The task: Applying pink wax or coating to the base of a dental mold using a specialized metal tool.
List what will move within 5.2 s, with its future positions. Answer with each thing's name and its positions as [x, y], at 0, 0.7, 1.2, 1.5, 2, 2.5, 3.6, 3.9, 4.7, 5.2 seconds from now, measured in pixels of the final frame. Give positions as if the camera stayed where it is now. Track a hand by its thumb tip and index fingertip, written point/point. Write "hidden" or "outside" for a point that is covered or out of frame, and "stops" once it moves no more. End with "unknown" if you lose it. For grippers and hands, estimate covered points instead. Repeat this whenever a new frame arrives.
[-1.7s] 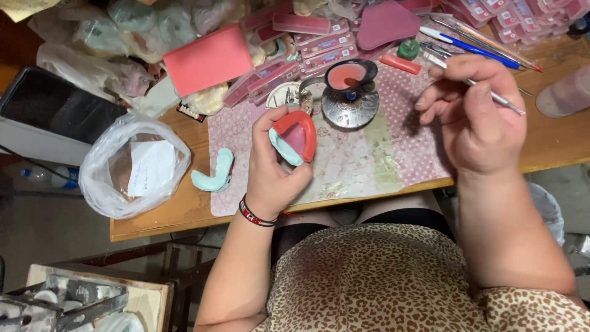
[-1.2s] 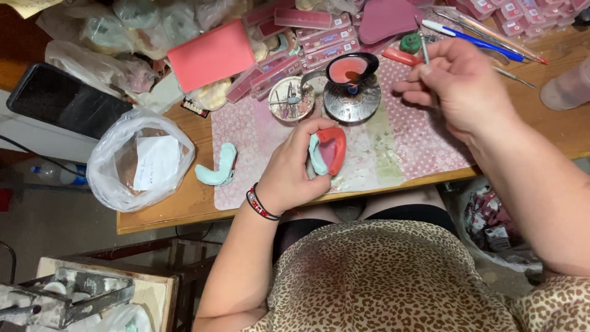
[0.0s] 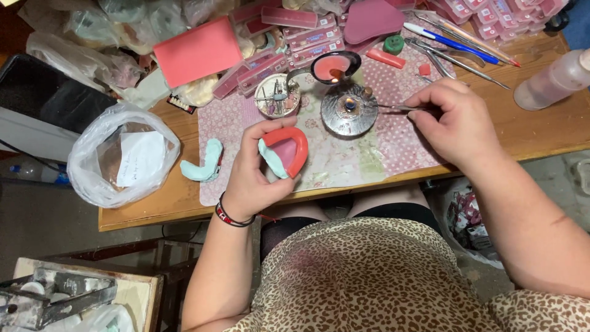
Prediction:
metal scalpel: [441, 67] [441, 67] [441, 67] [441, 67] [441, 67] [441, 67] [441, 67] [444, 93] [438, 82] [326, 143]
bent metal spoon for melting wax: [335, 66] [335, 66] [335, 66] [332, 67] [333, 51] stops
left hand: [296, 175]/[280, 127] [288, 192]/[266, 141] [265, 140]/[262, 58] [271, 130]/[289, 35] [279, 116]/[293, 27] [271, 112]/[274, 28] [289, 184]/[260, 119] [297, 180]/[269, 126] [299, 167]/[273, 125] [300, 166]/[278, 118]
right hand: [415, 111]/[411, 106] [404, 115]/[414, 93] [410, 113]/[420, 87] [412, 112]/[421, 86] [413, 111]/[420, 86] [423, 105]/[430, 87] [352, 132]/[364, 92] [467, 107]/[467, 94] [445, 114]/[442, 93] [332, 154]/[327, 139]

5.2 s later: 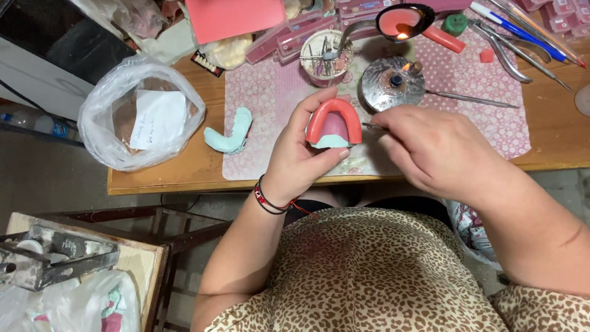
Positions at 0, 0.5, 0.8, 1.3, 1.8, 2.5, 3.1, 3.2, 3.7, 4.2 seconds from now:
dental mold with pink wax rim: [334, 125] [337, 130] [337, 131] [334, 131] [333, 128] [326, 120] [323, 122] [324, 123] [322, 125] [346, 143]
metal scalpel: [374, 126] [368, 134] [368, 133] [364, 135] [363, 138] hidden hidden hidden hidden [379, 113]
small pink wax piece: hidden hidden hidden hidden hidden [411, 95] [423, 11] [419, 15] stops
left hand: [349, 149]/[332, 92] [351, 158]/[334, 102] [351, 160]/[334, 103] [348, 161]/[329, 105] [346, 157]/[327, 103] [341, 147]/[321, 96] [340, 148]/[318, 97] [341, 148]/[319, 96] [351, 148]/[310, 99] [356, 176]/[333, 107]
right hand: [385, 140]/[379, 123] [357, 155]/[398, 137] [357, 157]/[395, 135] [354, 155]/[390, 139] [351, 151]/[389, 146] [396, 112]/[409, 104] [438, 13]/[466, 24] [437, 14]/[473, 28] [375, 133]/[363, 124] [357, 120]/[358, 124]

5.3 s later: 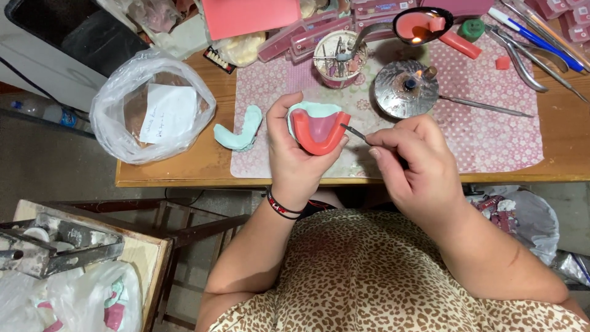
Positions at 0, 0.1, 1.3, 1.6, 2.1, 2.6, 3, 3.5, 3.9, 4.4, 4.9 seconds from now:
dental mold with pink wax rim: [318, 127] [318, 127] [319, 133] [320, 133] [336, 143] [297, 126] [303, 127] [307, 126] [316, 114] [326, 127] [334, 126]
metal scalpel: [360, 135] [359, 135] [360, 137] [361, 137] [388, 127] [416, 117] [452, 19] [446, 60] [441, 96] [381, 119] [367, 123]
small pink wax piece: hidden hidden hidden hidden [345, 118] [408, 92] [444, 8] [416, 29] stops
left hand: [344, 139]/[295, 97] [343, 139]/[294, 97] [336, 146]/[299, 104] [336, 146]/[301, 105] [353, 153]/[322, 111] [328, 136]/[285, 98] [333, 138]/[289, 101] [334, 139]/[289, 98] [330, 140]/[305, 86] [339, 148]/[336, 87] [330, 147]/[344, 92]
right hand: [377, 145]/[372, 137] [376, 146]/[371, 138] [371, 143]/[368, 140] [372, 141]/[368, 139] [368, 139]/[366, 137] [419, 120]/[418, 107] [465, 35]/[472, 13] [450, 34]/outside [451, 99]/[449, 69] [397, 138]/[400, 125] [383, 131]/[377, 128]

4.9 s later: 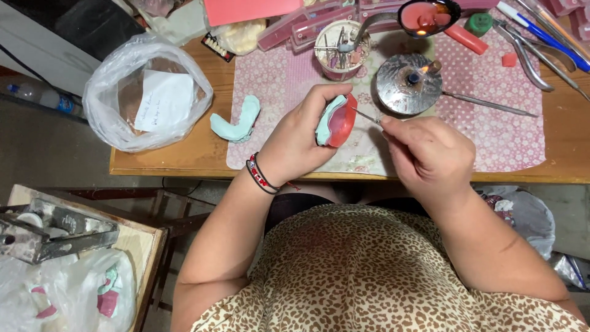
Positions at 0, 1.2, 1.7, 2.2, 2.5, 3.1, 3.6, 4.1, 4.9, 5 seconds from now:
metal scalpel: [371, 118] [365, 119] [365, 121] [364, 126] [364, 128] [362, 133] [361, 136] stops
left hand: [332, 142]/[349, 85] [332, 145]/[353, 93] [331, 143]/[353, 92] [331, 144]/[352, 92] [331, 143]/[352, 91] [333, 135]/[352, 92] [338, 127]/[351, 97] [335, 121]/[354, 101] [331, 109]/[353, 96] [330, 108]/[351, 94]
right hand: [387, 127]/[381, 124] [384, 124]/[380, 129] [382, 129]/[380, 133] [380, 131]/[379, 134] [379, 133]/[376, 132] [377, 136]/[375, 136] [377, 140]/[373, 138] stops

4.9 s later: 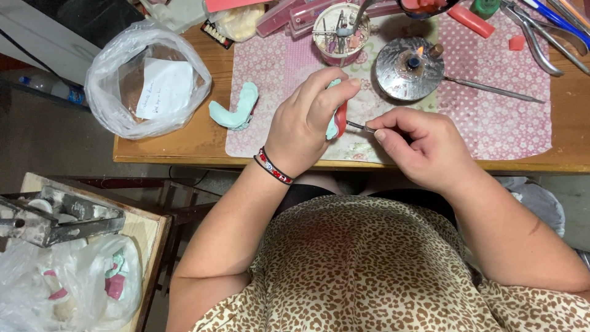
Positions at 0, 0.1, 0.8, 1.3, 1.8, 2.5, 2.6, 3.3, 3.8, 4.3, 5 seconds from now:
dental mold with pink wax rim: [336, 116] [337, 116] [336, 113] [335, 111] [336, 107] [339, 121] [337, 122] [341, 100] [341, 81] [344, 91] [355, 117]
metal scalpel: [363, 127] [363, 127] [364, 127] [363, 129] [386, 130] [475, 109] [485, 107] outside hidden hidden [404, 104]
pink wax strip: hidden hidden hidden hidden hidden [391, 89] [427, 77] [572, 74] hidden hidden hidden
left hand: [334, 97]/[355, 83] [333, 96]/[354, 81] [333, 94]/[350, 78] [331, 92]/[349, 76] [343, 126]/[354, 73] [345, 141]/[363, 92] [346, 143]/[360, 92] [350, 134]/[334, 68] [355, 114]/[337, 37] [352, 123]/[336, 53] [360, 148]/[363, 86]
right hand: [379, 128]/[372, 129] [380, 128]/[372, 128] [382, 128]/[374, 126] [381, 131]/[373, 128] [371, 138]/[368, 120] [404, 97]/[393, 94] [434, 89]/[426, 82] [559, 84]/[578, 79] unknown

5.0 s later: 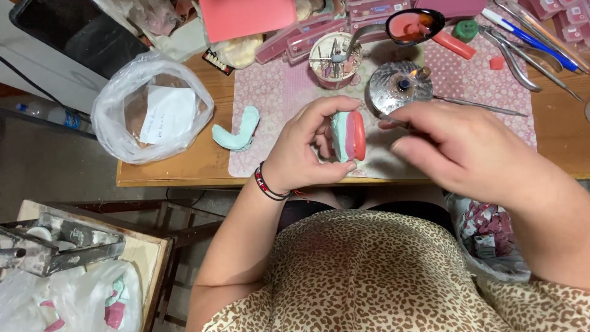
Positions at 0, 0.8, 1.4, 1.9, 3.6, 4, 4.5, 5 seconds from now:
dental mold with pink wax rim: [348, 136] [351, 144] [351, 142] [350, 138] [343, 122] [347, 129] stops
metal scalpel: [392, 124] [370, 127] [373, 134] [374, 137] hidden [374, 117] [374, 121] [377, 126]
left hand: [354, 165]/[354, 108] [352, 171]/[360, 119] [350, 170]/[360, 118] [349, 167]/[359, 115] [353, 157]/[344, 90] [355, 169]/[347, 105] [358, 170]/[351, 105] [357, 168]/[353, 105]
right hand: [398, 145]/[391, 121] [364, 178]/[407, 140] [366, 171]/[411, 146] [365, 165]/[410, 145] [476, 11]/[487, 18] [372, 158]/[411, 128] [370, 163]/[413, 134] [369, 159]/[415, 138]

